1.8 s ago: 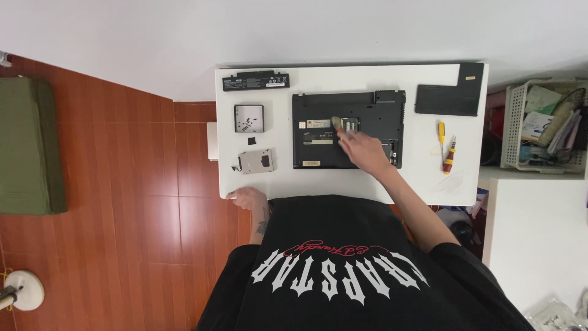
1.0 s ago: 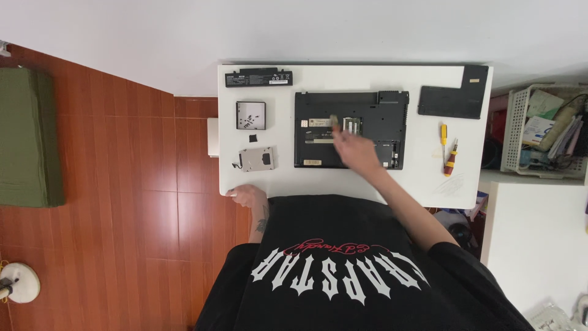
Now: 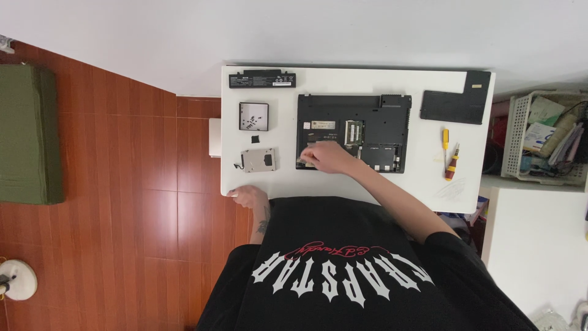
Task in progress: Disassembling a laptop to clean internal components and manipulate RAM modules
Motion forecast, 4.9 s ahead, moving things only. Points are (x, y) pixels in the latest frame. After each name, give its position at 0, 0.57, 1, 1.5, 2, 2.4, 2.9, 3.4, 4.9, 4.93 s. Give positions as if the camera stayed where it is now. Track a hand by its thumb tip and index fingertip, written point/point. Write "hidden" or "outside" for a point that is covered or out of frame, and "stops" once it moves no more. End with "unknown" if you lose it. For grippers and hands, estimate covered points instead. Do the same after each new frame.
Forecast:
small brush with orange handle: (311, 160) (312, 97) (317, 97) (321, 97) (325, 97) (324, 92) (351, 85) (369, 86) (321, 117) (325, 112)
right hand: (301, 159)/(310, 163) (307, 107)/(308, 111) (307, 96)/(308, 98) (316, 99)/(316, 107) (322, 96)/(319, 104) (322, 89)/(320, 91) (342, 80)/(353, 90) (361, 81)/(368, 84) (313, 114)/(314, 123) (317, 112)/(316, 119)

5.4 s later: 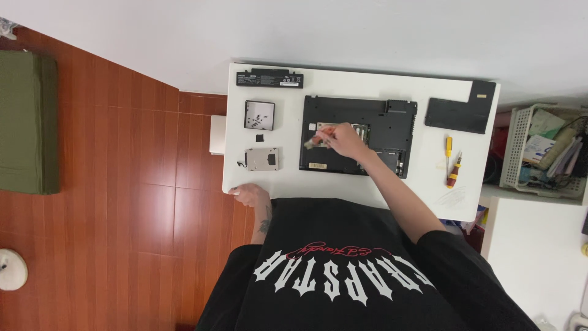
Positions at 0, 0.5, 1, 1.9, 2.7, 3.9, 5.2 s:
small brush with orange handle: (323, 138) (329, 135) (344, 111) (321, 138) (317, 138) (334, 132) (349, 144)
right hand: (317, 134)/(323, 143) (323, 135)/(323, 135) (344, 115)/(346, 107) (314, 136)/(312, 139) (310, 144)/(317, 145) (326, 136)/(323, 132) (348, 140)/(348, 151)

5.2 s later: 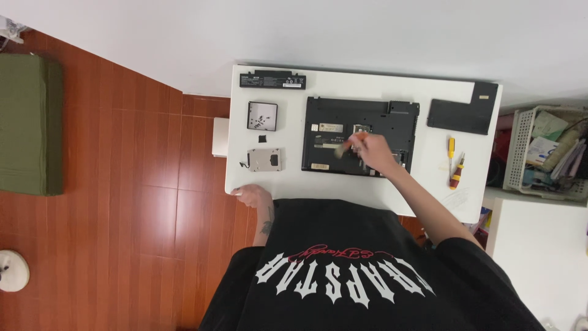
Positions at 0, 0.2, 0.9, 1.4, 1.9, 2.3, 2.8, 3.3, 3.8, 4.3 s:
small brush with orange handle: (351, 143) (354, 148) (355, 141) (353, 117) (366, 115) (362, 119) (397, 118) (395, 131) (404, 136) (420, 144)
right hand: (350, 139)/(350, 150) (344, 153)/(350, 157) (350, 138)/(359, 156) (353, 114)/(350, 119) (369, 111)/(363, 117) (357, 114)/(357, 128) (401, 115)/(395, 123) (397, 128)/(391, 133) (412, 130)/(403, 145) (432, 140)/(422, 144)

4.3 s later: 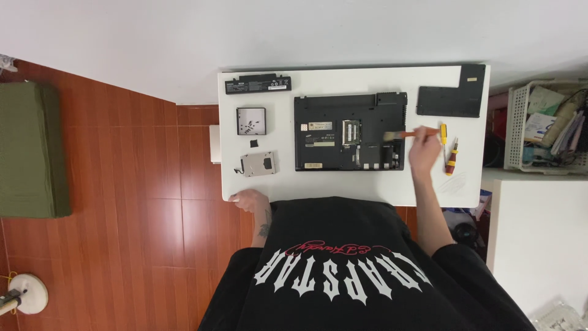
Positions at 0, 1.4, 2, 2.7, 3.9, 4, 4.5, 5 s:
small brush with orange handle: (411, 134) (375, 151) (348, 168) (394, 163) (407, 166) (406, 159) (386, 144) (394, 136)
left hand: (228, 198)/(239, 199) (229, 199)/(239, 199) (228, 198)/(240, 198) (228, 198)/(239, 198) (224, 189)/(227, 197) (221, 176)/(221, 183) (257, 145)/(245, 142) (259, 144)/(248, 140)
right hand: (422, 129)/(412, 134) (369, 149)/(374, 164) (342, 167)/(348, 178) (390, 159)/(392, 174) (411, 160)/(409, 158) (405, 161)/(402, 159) (380, 147)/(378, 143) (389, 140)/(387, 132)

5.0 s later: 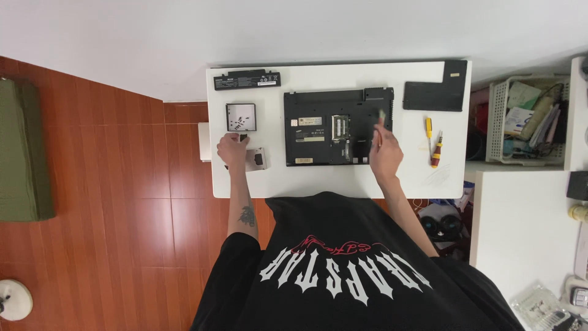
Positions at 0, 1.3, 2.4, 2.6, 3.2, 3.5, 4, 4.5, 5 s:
small brush with orange handle: (380, 131) (330, 129) (335, 126) (332, 126) stops
small black square laptop part: (243, 138) (308, 139) (310, 134) stops
left hand: (248, 140)/(237, 137) (316, 142)/(309, 134) (316, 136)/(311, 130) stops
right hand: (376, 134)/(374, 127) (333, 126)/(329, 126) (342, 119)/(338, 123) (335, 122)/(333, 124) (329, 128)/(331, 132) (332, 127)/(334, 133) (330, 126)/(330, 128) (333, 127)/(338, 131) (333, 123)/(333, 128)

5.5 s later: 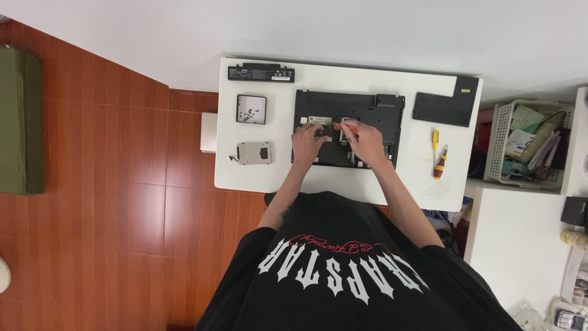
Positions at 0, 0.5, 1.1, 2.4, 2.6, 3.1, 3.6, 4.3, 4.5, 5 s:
right hand: (344, 125)/(344, 129) (345, 128)/(350, 137) (342, 127)/(350, 141) (350, 119)/(349, 124) (349, 121)/(348, 127) (352, 120)/(349, 124) (354, 119)/(351, 121) (352, 121)/(350, 122) (351, 121)/(349, 126) (346, 127)/(356, 145)

